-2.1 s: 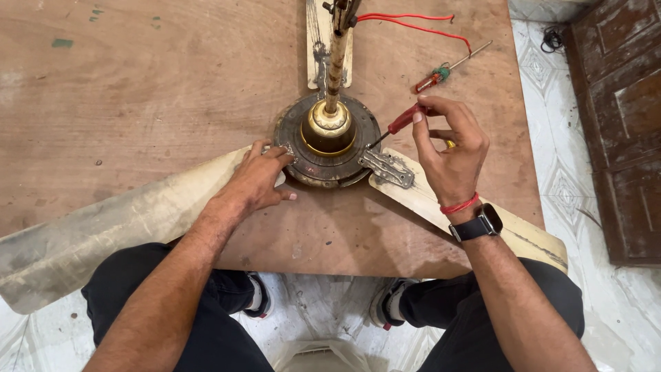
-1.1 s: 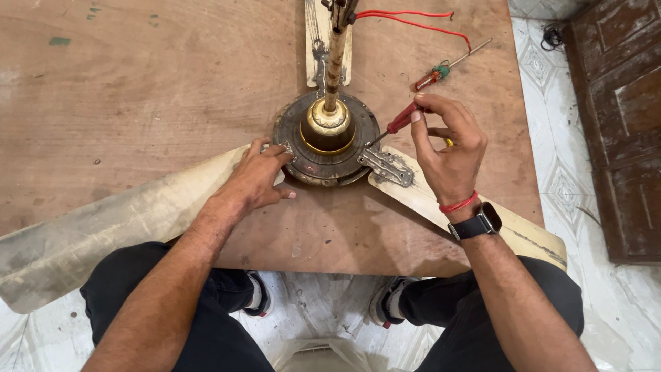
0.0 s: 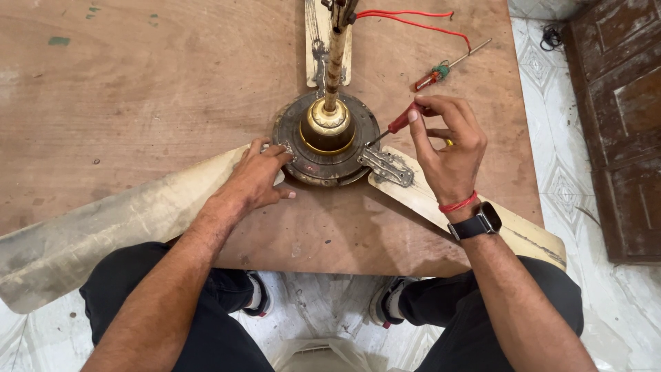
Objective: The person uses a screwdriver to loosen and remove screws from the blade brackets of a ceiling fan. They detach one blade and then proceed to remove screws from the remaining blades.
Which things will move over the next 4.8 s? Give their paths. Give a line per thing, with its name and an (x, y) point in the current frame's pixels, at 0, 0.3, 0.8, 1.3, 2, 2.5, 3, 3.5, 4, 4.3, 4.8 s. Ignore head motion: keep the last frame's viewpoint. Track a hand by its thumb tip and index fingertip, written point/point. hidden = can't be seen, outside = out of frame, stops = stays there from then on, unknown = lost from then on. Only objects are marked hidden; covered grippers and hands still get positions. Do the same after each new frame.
red-handled screwdriver: (398, 123) (398, 122) (398, 123) (397, 122) (398, 123) (398, 122) (397, 124) (396, 125) (390, 122) (384, 120) (385, 122)
cream fan blade with metal bracket: (433, 204) (433, 204) (433, 204) (433, 204) (433, 204) (433, 204) (433, 204) (433, 205) (428, 197) (407, 181) (407, 181)
left hand: (290, 200)/(290, 155) (290, 200)/(290, 155) (290, 201)/(289, 155) (291, 201)/(290, 155) (291, 201)/(290, 155) (291, 201)/(290, 156) (291, 201)/(291, 155) (295, 195)/(288, 159) (349, 196)/(351, 152) (349, 187)/(357, 152) (345, 190)/(359, 158)
right hand: (412, 111)/(416, 98) (412, 112)/(417, 98) (411, 113)/(417, 99) (410, 112)/(416, 96) (416, 111)/(420, 94) (416, 111)/(421, 97) (415, 111)/(419, 98) (410, 115)/(413, 100) (403, 114)/(409, 98) stops

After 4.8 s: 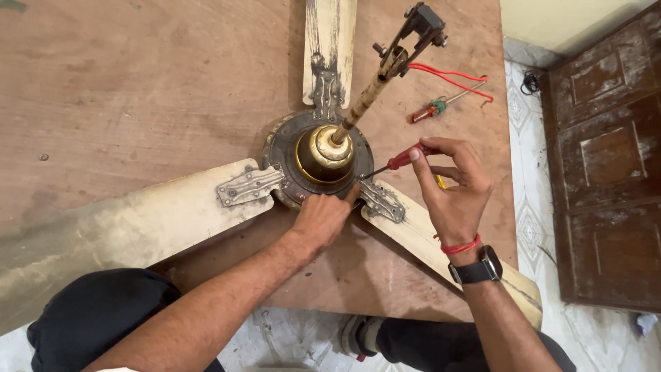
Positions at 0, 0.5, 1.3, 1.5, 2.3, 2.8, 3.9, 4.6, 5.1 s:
red-handled screwdriver: (399, 161) (398, 158) (397, 158) (394, 159) (390, 159) (403, 158) (379, 191) (386, 205) (336, 251)
left hand: (334, 212)/(351, 180) (340, 217)/(349, 181) (339, 215)/(350, 181) (340, 214)/(350, 182) (342, 213)/(351, 182) (343, 214)/(345, 200) (337, 214)/(351, 184) (344, 217)/(354, 190) (340, 215)/(353, 183)
right hand: (416, 153)/(424, 143) (414, 152)/(425, 138) (418, 152)/(426, 131) (409, 154)/(421, 136) (407, 155)/(415, 136) (421, 152)/(433, 132) (365, 186)/(363, 178) (367, 219)/(367, 216) (327, 256)/(324, 248)

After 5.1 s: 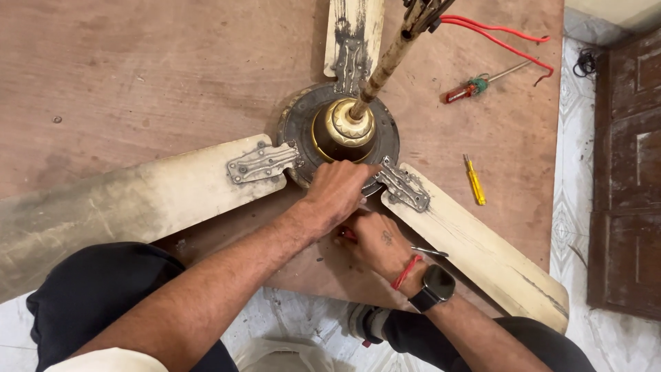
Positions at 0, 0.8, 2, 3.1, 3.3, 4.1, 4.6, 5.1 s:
red-handled screwdriver: (353, 235) (400, 195) (422, 184) (437, 174) (442, 192) (452, 151) (441, 149) (439, 144)
ceiling fan with downrod and red wires: (342, 136) (342, 137) (341, 140) (333, 143) (330, 142) (334, 138) stops
cream fan blade with metal bracket: (473, 244) (480, 235) (545, 269) (569, 306) stops
left hand: (362, 197)/(378, 164) (359, 189)/(379, 164) (340, 194)/(349, 190) (351, 200)/(361, 176) (347, 191)/(366, 165) (350, 191)/(351, 191) (351, 194)/(356, 191) (350, 190)/(353, 186)
right hand: (344, 239)/(341, 230) (374, 209)/(392, 201) (403, 191)/(418, 174) (411, 166)/(421, 151) (438, 165)/(439, 142) (456, 138)/(478, 128) (446, 135)/(471, 133) (450, 130)/(477, 105)

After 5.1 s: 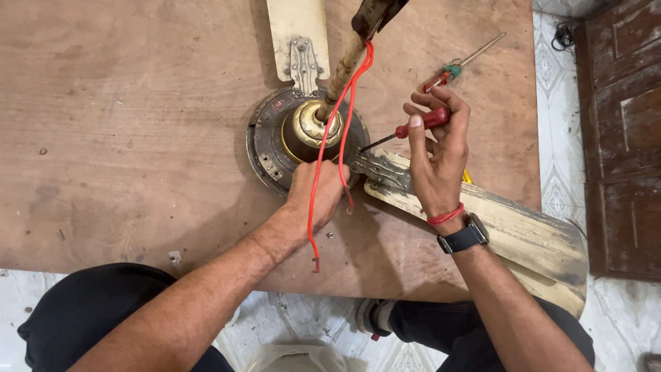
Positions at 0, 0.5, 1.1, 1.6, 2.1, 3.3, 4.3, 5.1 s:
red-handled screwdriver: (406, 130) (393, 135) (385, 140) (395, 137) (393, 138) (391, 131) stops
right hand: (414, 116)/(436, 88) (393, 129)/(401, 105) (389, 141)/(386, 108) (399, 134)/(412, 92) (394, 136)/(404, 95) (407, 126)/(420, 103) (400, 130)/(420, 109) (406, 124)/(417, 103)

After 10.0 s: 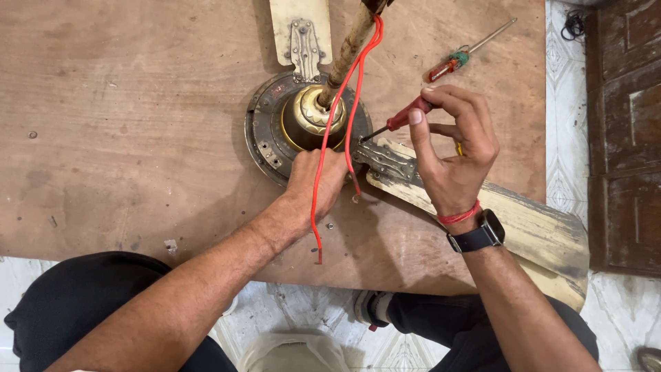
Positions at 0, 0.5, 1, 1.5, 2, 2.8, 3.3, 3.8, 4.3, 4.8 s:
right hand: (417, 111)/(427, 93) (421, 110)/(429, 92) (422, 110)/(431, 91) (422, 110)/(431, 94) (427, 110)/(431, 88) (424, 108)/(432, 88) (425, 109)/(437, 89) (427, 107)/(434, 90) (428, 109)/(438, 86) (428, 107)/(439, 85)

